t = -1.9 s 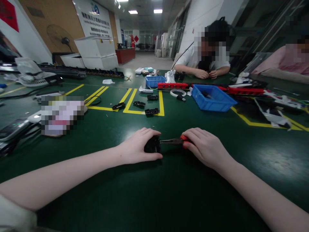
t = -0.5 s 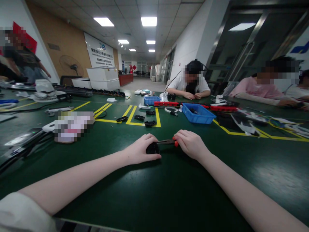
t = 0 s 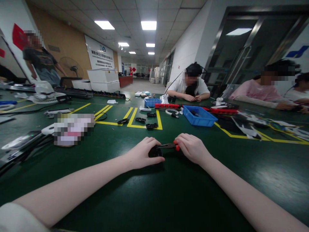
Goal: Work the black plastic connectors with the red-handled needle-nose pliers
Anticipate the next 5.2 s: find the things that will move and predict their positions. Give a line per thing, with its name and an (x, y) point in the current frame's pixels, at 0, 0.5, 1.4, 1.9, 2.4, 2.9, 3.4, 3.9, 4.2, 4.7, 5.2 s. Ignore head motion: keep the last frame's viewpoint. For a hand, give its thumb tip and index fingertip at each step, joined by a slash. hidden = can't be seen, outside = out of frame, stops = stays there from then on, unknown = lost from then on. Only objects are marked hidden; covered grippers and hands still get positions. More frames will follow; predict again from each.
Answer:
left hand: (164, 160)/(162, 149) (164, 161)/(162, 151) (159, 161)/(164, 149) (159, 162)/(162, 148) (159, 159)/(160, 146) (158, 161)/(161, 147) (158, 159)/(160, 147) (158, 161)/(162, 147) (158, 160)/(162, 146) (160, 160)/(158, 139) (161, 161)/(156, 144)
right hand: (177, 140)/(175, 143) (175, 142)/(176, 147) (175, 142)/(176, 147) (174, 142)/(175, 147) (167, 150)/(173, 146) stops

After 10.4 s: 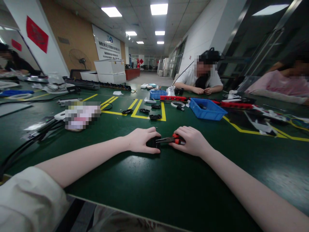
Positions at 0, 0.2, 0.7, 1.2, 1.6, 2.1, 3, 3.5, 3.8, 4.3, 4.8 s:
red-handled needle-nose pliers: (175, 139) (176, 138) (179, 135) (178, 136) stops
left hand: (159, 152)/(160, 137) (158, 151)/(163, 134) (157, 149)/(162, 131) (158, 144)/(157, 139) (160, 145)/(156, 140) (160, 144)/(156, 139) stops
right hand: (170, 142)/(174, 138) (170, 142)/(175, 138) (174, 137)/(178, 134) (173, 140)/(177, 136) stops

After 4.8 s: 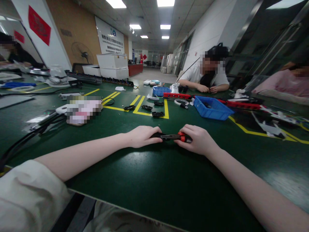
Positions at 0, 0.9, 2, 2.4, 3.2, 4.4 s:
red-handled needle-nose pliers: (181, 137) (182, 136) (181, 136) (180, 137) (180, 137) (186, 133)
left hand: (161, 140)/(160, 135) (158, 143)/(166, 133) (161, 150)/(166, 132) (160, 149)/(167, 133) (162, 148)/(167, 133) (160, 146)/(165, 131)
right hand: (175, 140)/(180, 137) (177, 139)/(180, 135) (176, 140)/(178, 135) (175, 140)/(178, 135) (174, 140)/(179, 136) (180, 135)/(185, 133)

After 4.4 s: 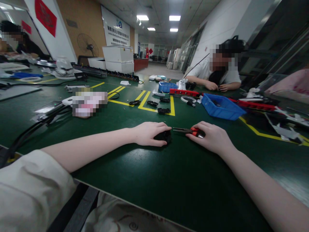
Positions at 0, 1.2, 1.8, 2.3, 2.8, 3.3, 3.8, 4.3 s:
red-handled needle-nose pliers: (193, 131) (196, 135) (199, 133) (192, 141) (190, 143) (191, 143) (192, 141) (189, 142)
right hand: (187, 133)/(191, 131) (197, 145)/(205, 136) (204, 142)/(205, 129) (195, 150)/(197, 137) (193, 152)/(195, 138) (194, 152)/(196, 137) (195, 149)/(197, 134) (194, 151)/(195, 137)

